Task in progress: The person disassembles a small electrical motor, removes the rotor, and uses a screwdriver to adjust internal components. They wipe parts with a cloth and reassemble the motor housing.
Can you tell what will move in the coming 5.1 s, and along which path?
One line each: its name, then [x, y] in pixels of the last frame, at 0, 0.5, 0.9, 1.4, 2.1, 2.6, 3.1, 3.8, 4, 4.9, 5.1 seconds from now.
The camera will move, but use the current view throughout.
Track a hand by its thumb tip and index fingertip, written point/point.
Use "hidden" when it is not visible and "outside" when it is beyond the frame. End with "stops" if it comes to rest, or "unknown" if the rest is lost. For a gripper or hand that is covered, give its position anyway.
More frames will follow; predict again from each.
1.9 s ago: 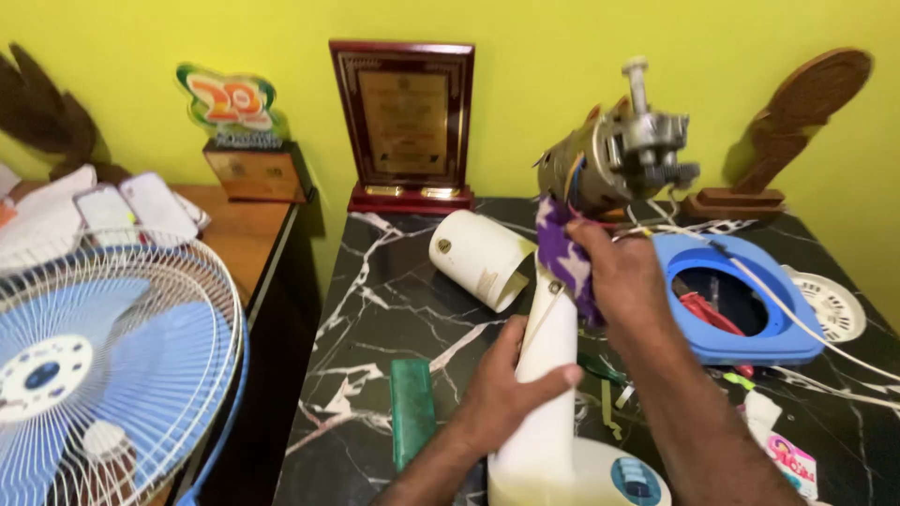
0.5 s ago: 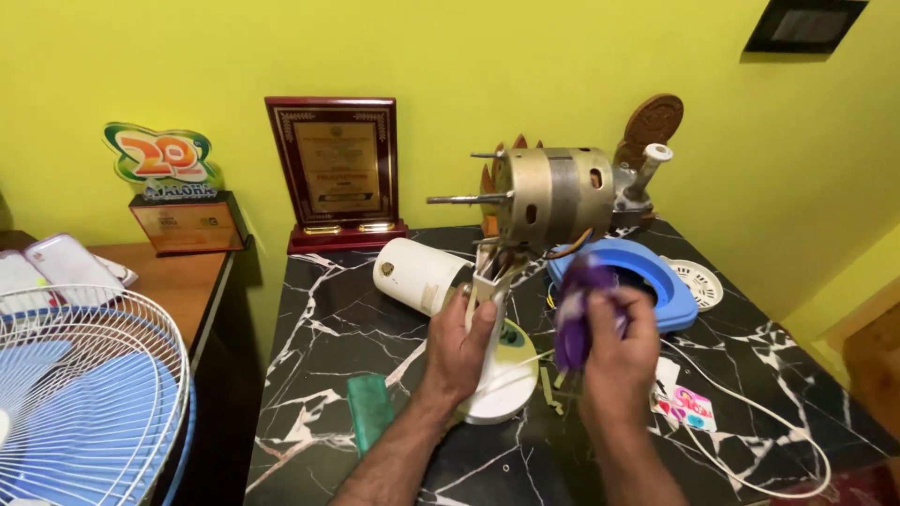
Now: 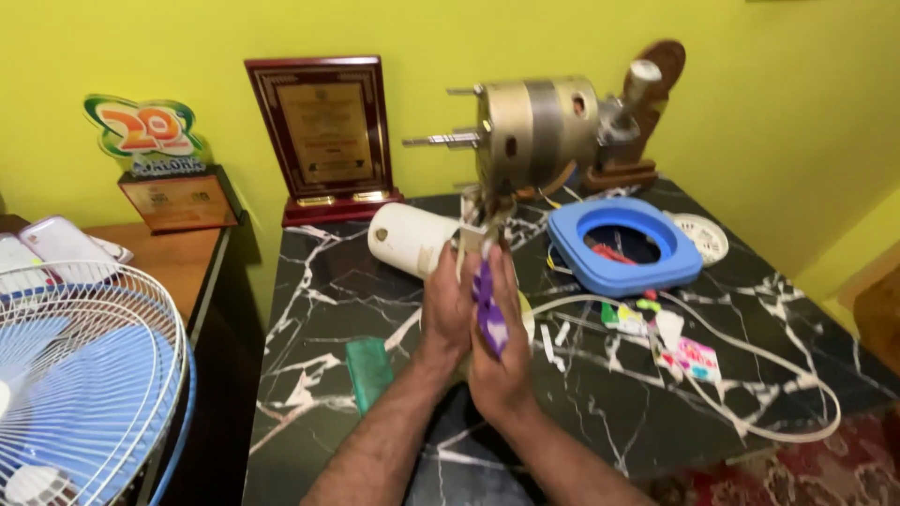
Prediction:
purple patterned cloth: [488, 309] [528, 272] [489, 307] [479, 313] [518, 246] [467, 236] [558, 230] [506, 283] [445, 320] [548, 289] [553, 277]
left hand: [470, 256]/[478, 248] [480, 273]/[471, 239] [469, 268]/[478, 226] [458, 267]/[489, 235] [483, 268]/[483, 251] [483, 269]/[481, 250] [458, 267]/[485, 256] [445, 267]/[487, 264] [441, 264]/[487, 262] [448, 273]/[428, 237] [451, 275]/[447, 246]
right hand: [478, 311]/[494, 258] [508, 278]/[477, 274] [498, 316]/[511, 254] [497, 309]/[523, 264] [506, 260]/[512, 235] [472, 234]/[486, 215] [568, 228]/[566, 205] [508, 305]/[516, 272] [475, 346]/[471, 302] [529, 259]/[476, 260] [525, 256]/[483, 260]

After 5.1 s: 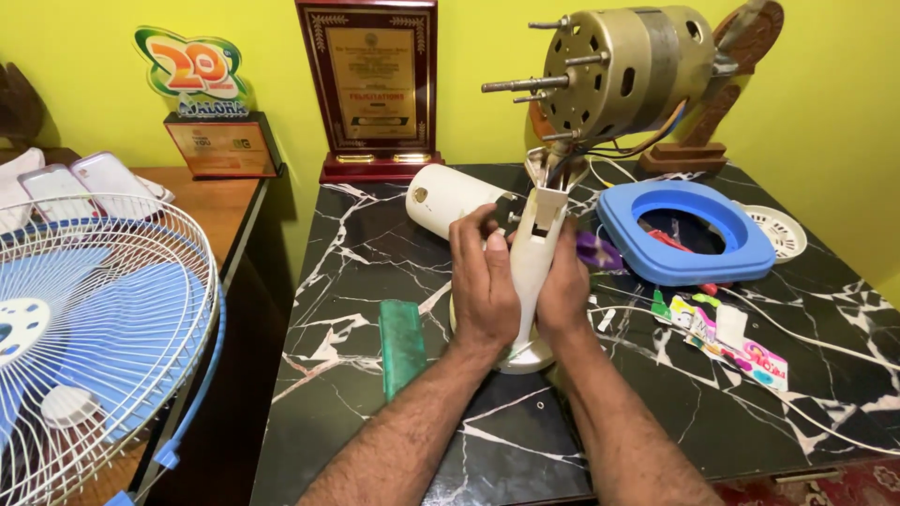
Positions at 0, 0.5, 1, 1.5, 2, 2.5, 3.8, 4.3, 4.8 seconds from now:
white fan stand with exposed motor: [551, 186] [547, 185] [573, 182] [555, 188] [635, 224] [634, 215] [588, 224] [605, 216] [602, 223]
purple patterned cloth: [596, 252] [576, 248] [587, 268] [770, 141] [782, 81] [807, 65] [675, 150] [725, 197] [728, 132]
left hand: [494, 237]/[490, 208] [565, 252]/[508, 187] [590, 212]/[555, 157] [566, 209]/[564, 181] [729, 186]/[626, 53] [730, 53]/[678, 23] [699, 199]/[652, 27] [714, 197]/[653, 35] [700, 212]/[662, 32]
right hand: [568, 227]/[522, 229] [542, 245]/[509, 245] [540, 245]/[548, 233] [859, 96]/[800, 91] [770, 49]/[732, 22] [815, 61]/[851, 9] [667, 161]/[652, 128] [740, 184]/[756, 159] [708, 131]/[710, 78]

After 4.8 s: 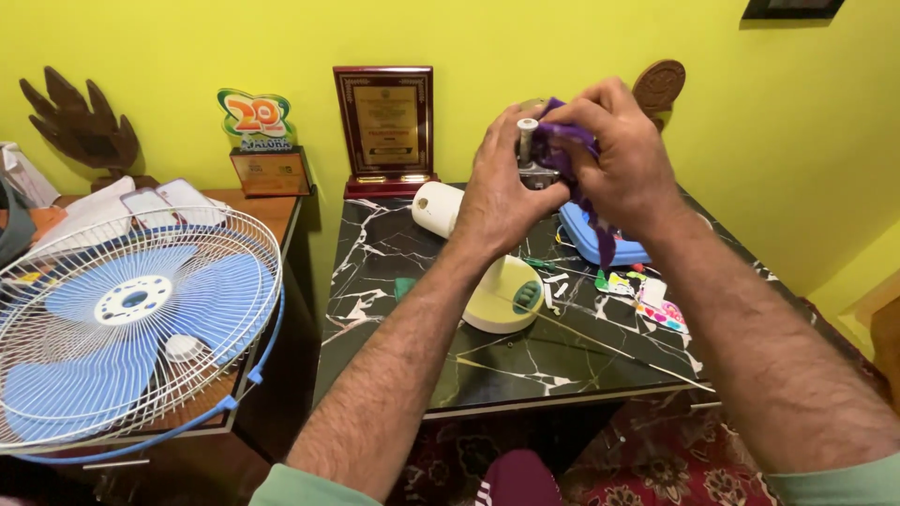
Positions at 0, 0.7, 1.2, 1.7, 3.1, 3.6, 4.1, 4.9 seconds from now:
purple patterned cloth: [570, 148] [573, 128] [568, 125] [573, 160] [565, 118] [589, 175] [559, 209] [571, 261]
left hand: [564, 191]/[533, 98] [565, 191]/[538, 106] [569, 189]/[535, 105] [567, 195]/[533, 115] [575, 190]/[530, 111] [584, 175]/[529, 111] [547, 140]/[533, 103] [521, 244]/[526, 236]
right hand: [563, 147]/[554, 121] [582, 136]/[566, 122] [565, 120]/[561, 121] [546, 98]/[517, 85] [574, 90]/[557, 82] [574, 187]/[602, 167] [542, 218]/[557, 197] [603, 255]/[579, 235]

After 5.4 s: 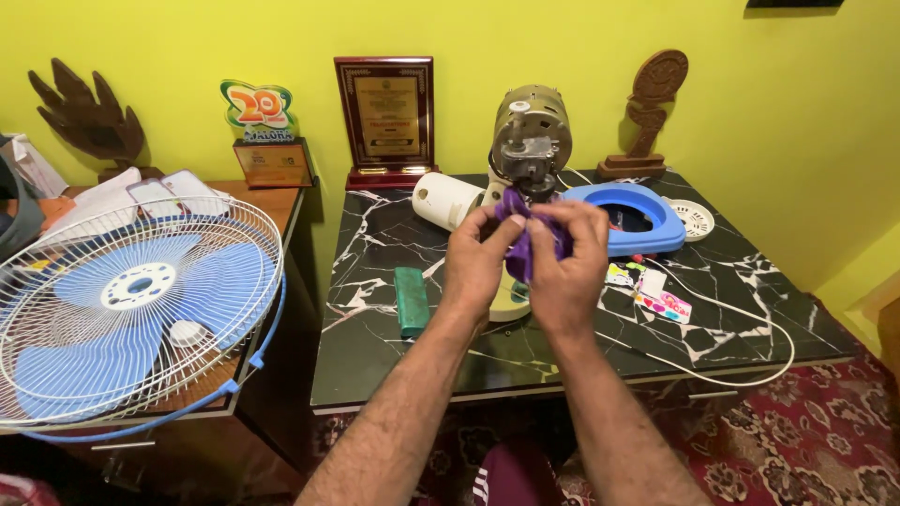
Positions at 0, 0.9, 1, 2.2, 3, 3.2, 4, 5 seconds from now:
white fan stand with exposed motor: [509, 186] [523, 200] [524, 202] [525, 203] [530, 209] [526, 209] [526, 201] [514, 190]
purple patterned cloth: [526, 236] [534, 233] [533, 235] [530, 239] [539, 231] [537, 231] [542, 217] [531, 147]
left hand: [518, 212]/[514, 205] [531, 173]/[521, 168] [533, 173]/[521, 170] [520, 164]/[512, 168] [529, 166]/[519, 169] [530, 165]/[518, 171] [523, 161]/[511, 162] [518, 119]/[515, 109]
right hand: [537, 229]/[542, 217] [535, 200]/[562, 191] [538, 200]/[563, 191] [562, 202]/[544, 195] [530, 194]/[566, 182] [534, 195]/[562, 183] [520, 188]/[565, 187] [528, 144]/[518, 98]

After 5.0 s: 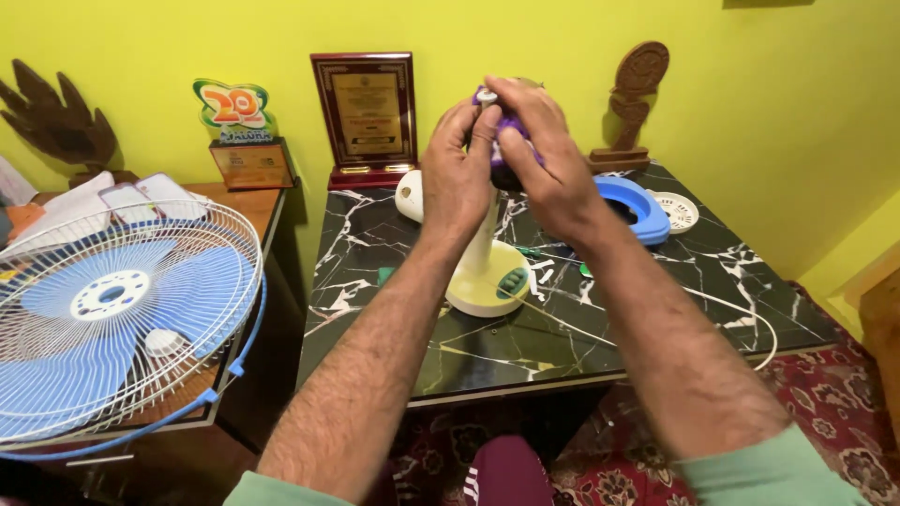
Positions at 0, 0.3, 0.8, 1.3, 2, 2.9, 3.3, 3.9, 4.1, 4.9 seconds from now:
purple patterned cloth: [509, 138] [536, 137] [556, 144] [542, 181] [541, 178] [499, 217] [473, 253] [483, 236] [448, 237] [468, 168]
green-handled screwdriver: [532, 253] [532, 253] [532, 253] [532, 253] [532, 253] [532, 253] [532, 253] [532, 253] [532, 253] [677, 56]
left hand: [496, 108]/[494, 99] [512, 109]/[513, 118] [494, 118]/[510, 107] [480, 136]/[469, 93] [495, 153]/[494, 126] [454, 171]/[485, 126] [489, 247]/[475, 224] [496, 237]/[486, 223] [459, 229]/[454, 219] [504, 163]/[461, 141]
right hand: [506, 134]/[495, 86] [538, 116]/[522, 90] [551, 141]/[563, 135] [539, 187]/[544, 167] [535, 164]/[517, 172] [507, 215]/[496, 185] [470, 265]/[462, 255] [496, 269]/[496, 228] [551, 250]/[547, 244] [651, 51]/[699, 8]

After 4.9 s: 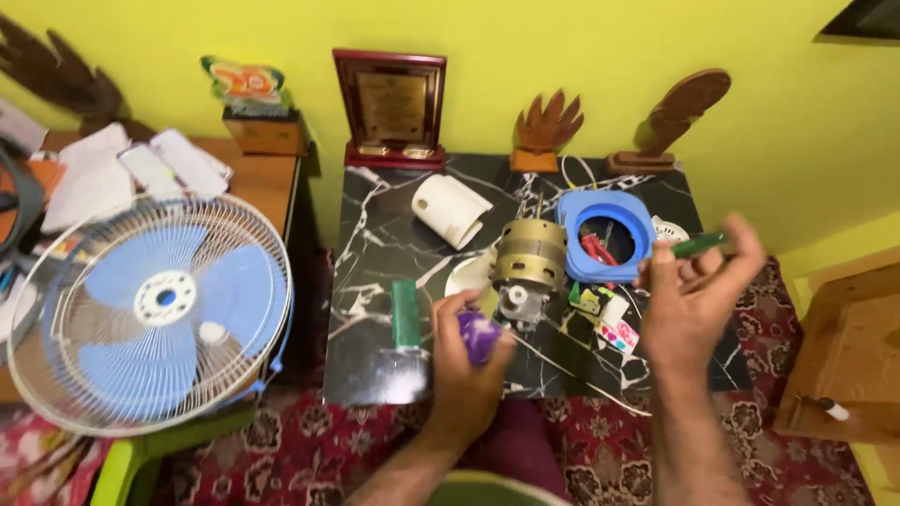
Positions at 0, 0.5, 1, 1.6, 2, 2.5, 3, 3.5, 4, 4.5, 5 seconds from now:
white fan stand with exposed motor: [509, 278] [502, 303] [492, 297] [499, 292] [500, 296] [501, 290] [500, 294] [496, 297] [498, 298] [508, 299] [507, 296]
purple patterned cloth: [478, 335] [497, 362] [501, 358] [495, 354] [497, 355] [496, 352] [496, 354] [490, 358] [486, 358] [469, 330] [485, 323]
green-handled screwdriver: [692, 247] [570, 253] [538, 258] [530, 271] [509, 271] [525, 262] [531, 259] [526, 261] [511, 270] [502, 273] [521, 270]
left hand: [507, 340]/[477, 300] [541, 354]/[483, 326] [536, 361]/[482, 324] [523, 357]/[478, 317] [520, 354]/[475, 320] [523, 355]/[476, 316] [526, 360]/[477, 315] [523, 362]/[475, 315] [526, 373]/[480, 318] [491, 330]/[485, 317] [497, 325]/[477, 310]
right hand: [666, 251]/[723, 227] [560, 281]/[578, 248] [507, 260]/[524, 242] [496, 271]/[523, 256] [488, 282]/[494, 273] [515, 266]/[520, 241] [516, 293]/[502, 258] [517, 294]/[498, 262] [513, 289]/[465, 278] [527, 273]/[482, 283] [547, 274]/[506, 274]

